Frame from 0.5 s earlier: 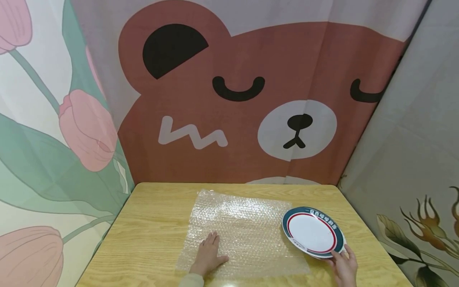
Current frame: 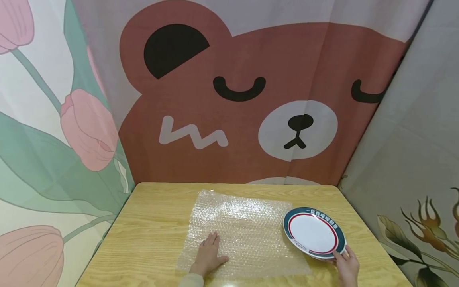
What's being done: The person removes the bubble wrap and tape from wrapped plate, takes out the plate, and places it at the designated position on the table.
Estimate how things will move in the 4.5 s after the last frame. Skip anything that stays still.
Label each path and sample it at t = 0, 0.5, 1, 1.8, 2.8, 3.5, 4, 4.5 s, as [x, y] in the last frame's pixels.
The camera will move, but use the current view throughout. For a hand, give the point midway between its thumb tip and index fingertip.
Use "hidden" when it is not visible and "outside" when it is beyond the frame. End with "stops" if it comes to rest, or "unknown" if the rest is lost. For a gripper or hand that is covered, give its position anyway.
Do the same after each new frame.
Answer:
right hand: [343, 248] [344, 249] [347, 250] [352, 252] stops

